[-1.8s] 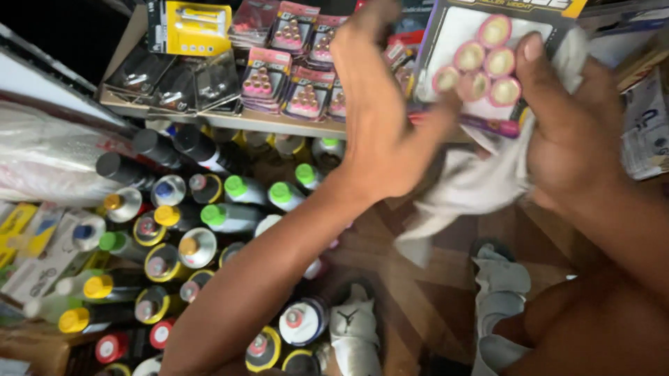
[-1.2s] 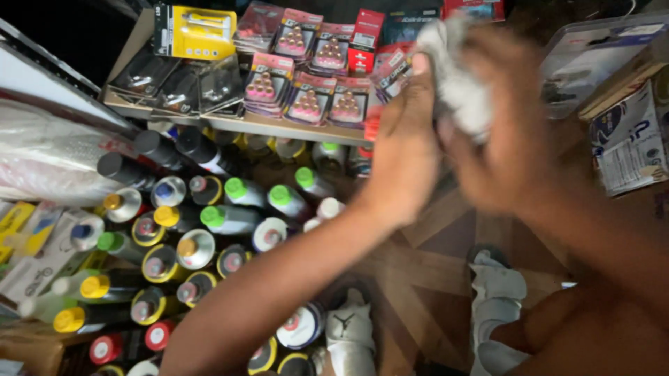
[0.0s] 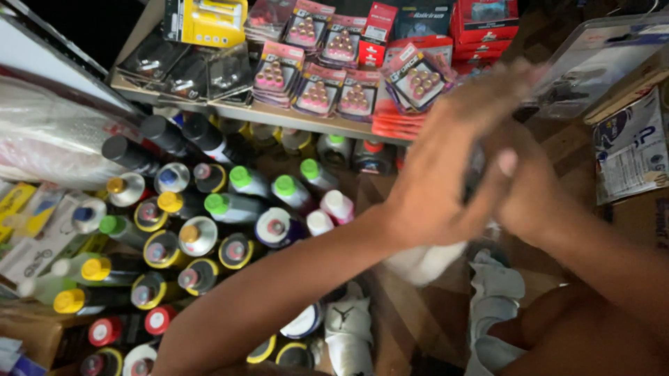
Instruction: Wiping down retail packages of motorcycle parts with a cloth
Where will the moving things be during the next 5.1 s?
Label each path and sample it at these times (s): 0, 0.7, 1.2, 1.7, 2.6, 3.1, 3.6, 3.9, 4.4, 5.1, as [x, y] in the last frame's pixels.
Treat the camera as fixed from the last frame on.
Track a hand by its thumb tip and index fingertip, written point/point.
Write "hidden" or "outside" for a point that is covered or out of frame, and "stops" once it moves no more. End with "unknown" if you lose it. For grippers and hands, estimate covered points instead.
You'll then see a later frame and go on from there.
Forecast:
white cloth: [429, 261] [425, 265] [436, 250] [432, 261] [436, 224] [464, 100] [484, 167] [498, 169] [468, 92] [448, 96]
pink GForce roller weight pack: [479, 157] [392, 50] [433, 69] stops
pink GForce roller weight pack: [275, 68] [275, 68] [275, 68] [275, 68] [281, 64] [481, 104] [555, 76] [519, 90] hidden hidden
left hand: [519, 152]/[514, 83] [365, 23]/[372, 22] [399, 66]/[399, 63] [367, 62]/[363, 59] [312, 65]/[305, 52] [392, 71]/[438, 72] [466, 97]/[471, 34] [444, 61]/[453, 37] [438, 33]/[482, 30] outside
right hand: [477, 153]/[470, 109] [461, 275]/[404, 256] [469, 268]/[417, 248] [467, 273]/[413, 253] [453, 229]/[426, 170] [469, 81]/[481, 25] [517, 91]/[508, 62] [503, 90]/[504, 74] [456, 137]/[458, 76] [450, 140]/[435, 124]

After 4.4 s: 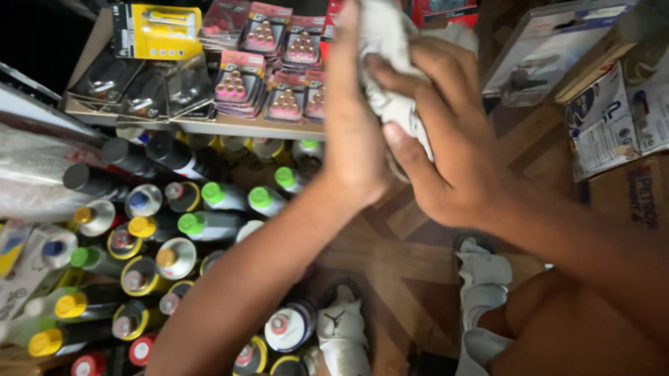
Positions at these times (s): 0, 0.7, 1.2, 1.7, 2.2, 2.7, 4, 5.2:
white cloth: [392, 84] [371, 90] [434, 76] [451, 133] [554, 75] [520, 114] [562, 95] [524, 100]
pink GForce roller weight pack: [366, 89] [352, 21] [391, 82] [434, 105] [432, 109] [453, 135] [358, 143] [391, 115]
left hand: [348, 27]/[398, 19] outside [361, 23]/outside [439, 79]/[460, 7] [388, 54]/[451, 20] [437, 67]/[506, 12] [387, 39]/[453, 85] [328, 53]/[378, 19]
right hand: [387, 130]/[380, 68] [381, 134]/[362, 120] [430, 114]/[420, 48] [424, 161]/[423, 117] [526, 100]/[556, 51] [483, 154]/[558, 37] [572, 136]/[565, 134] [503, 113]/[534, 47]

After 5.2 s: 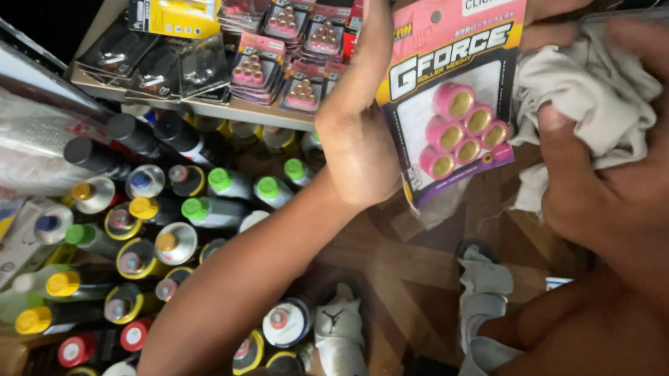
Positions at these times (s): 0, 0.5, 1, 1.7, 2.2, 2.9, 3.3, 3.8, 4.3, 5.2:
white cloth: [585, 99] [593, 138] [561, 149] [522, 154] [458, 109] [440, 92] [457, 87] [489, 148] [455, 186] [425, 189]
pink GForce roller weight pack: [452, 104] [468, 115] [475, 116] [416, 146] [406, 148] [403, 139] [384, 125] [374, 145] [394, 133] [398, 138]
left hand: [384, 32]/outside [413, 72]/outside [448, 99]/[447, 41] [451, 137]/[439, 50] [448, 165]/[442, 159] [423, 99]/[428, 81] [374, 62]/[388, 47] [386, 84]/[408, 75] [384, 72]/[412, 56] [415, 82]/[436, 72]
right hand: [556, 113]/[609, 43] [547, 160]/[555, 139] [532, 193]/[570, 133] [581, 112]/[580, 78] [515, 123]/[509, 95] [475, 153]/[491, 112] [501, 126]/[489, 124] [563, 48]/[527, 90] [472, 147]/[472, 130] [443, 189]/[426, 166]

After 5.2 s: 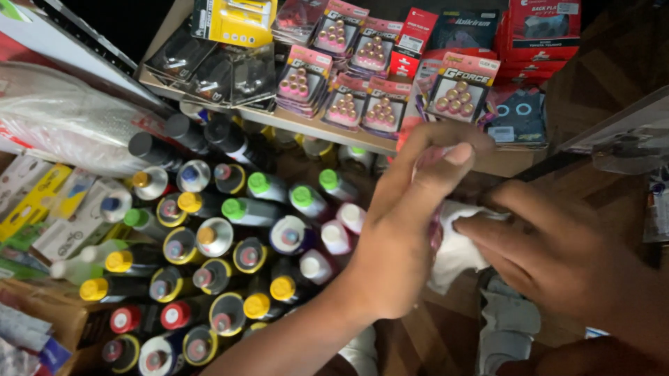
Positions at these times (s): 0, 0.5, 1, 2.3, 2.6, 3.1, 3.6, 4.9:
white cloth: [458, 245] [512, 311] [510, 259] [507, 207] [541, 208] [512, 152] [491, 184] [514, 200]
pink GForce roller weight pack: [435, 214] [491, 217] [440, 226] [426, 211] [438, 210] [443, 194] [436, 168] [453, 192]
left hand: [460, 165]/[486, 146] [562, 284]/[563, 210] [394, 146]/[488, 147] [397, 152]/[462, 138] [485, 206]/[494, 158] [473, 193]/[470, 159] [466, 204]/[478, 167] [486, 220]/[499, 184]
right hand: [478, 247]/[462, 224] [515, 274]/[485, 241] [557, 255]/[547, 248] [535, 222]/[511, 174] [539, 222]/[581, 256] [619, 216]/[624, 217] [622, 156]/[597, 135] [583, 176]/[524, 181]

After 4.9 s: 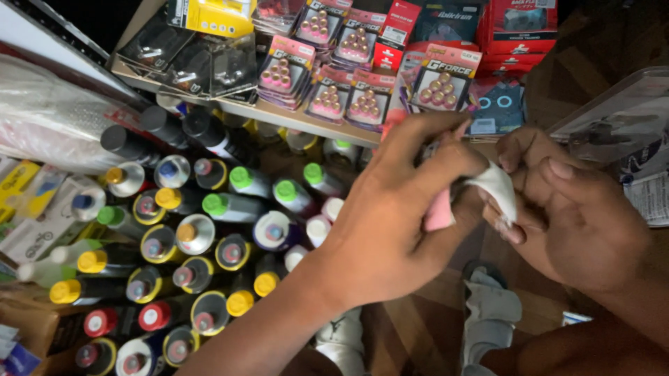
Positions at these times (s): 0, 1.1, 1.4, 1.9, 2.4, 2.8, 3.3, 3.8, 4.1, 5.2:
white cloth: [497, 190] [503, 238] [516, 238] [474, 203] [482, 227] [503, 225] [486, 223] [466, 276] [468, 275] [469, 233]
pink GForce roller weight pack: [439, 183] [410, 178] [438, 194] [424, 190] [418, 190] [392, 198] [413, 168] hidden hidden [394, 151]
left hand: [471, 210]/[483, 173] [485, 249]/[466, 181] [482, 238]/[485, 174] [460, 206]/[474, 165] [458, 201]/[464, 175] [413, 150]/[426, 154] [403, 188]/[444, 112] [438, 148]/[439, 134] [451, 156]/[457, 134] [357, 110]/[383, 74]
right hand: [561, 166]/[505, 173] [536, 219]/[556, 147] [530, 217]/[541, 140] [500, 242]/[512, 120] [507, 230]/[494, 108] [582, 218]/[616, 66] [515, 232]/[512, 100] [463, 293]/[463, 257] [474, 295]/[485, 267] [526, 273]/[569, 217]

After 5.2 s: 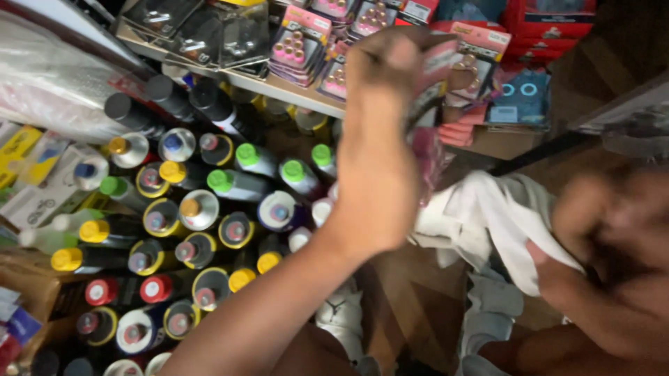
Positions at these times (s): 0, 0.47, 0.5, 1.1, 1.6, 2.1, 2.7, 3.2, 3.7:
white cloth: [489, 221] [485, 249] [485, 265] [392, 210] [542, 242] [491, 242] [468, 239] [473, 267] [504, 326]
pink GForce roller weight pack: [429, 125] [458, 153] [461, 155] [517, 206] [479, 182] [409, 133] [434, 142] [489, 93] [506, 177]
left hand: [398, 74]/[422, 40] [479, 103]/[486, 83] [486, 112]/[488, 88] [575, 249]/[549, 129] [482, 199]/[489, 86] [339, 70]/[397, 39] [405, 92]/[434, 61] [466, 126]/[465, 72] [513, 189]/[492, 86]
right hand: [545, 265]/[602, 209] [487, 306]/[527, 304] [487, 306]/[528, 304] [527, 288]/[558, 265] [579, 227]/[605, 161] [567, 269]/[592, 263] [478, 324]/[503, 324] [480, 323]/[532, 312] [519, 295]/[538, 232]

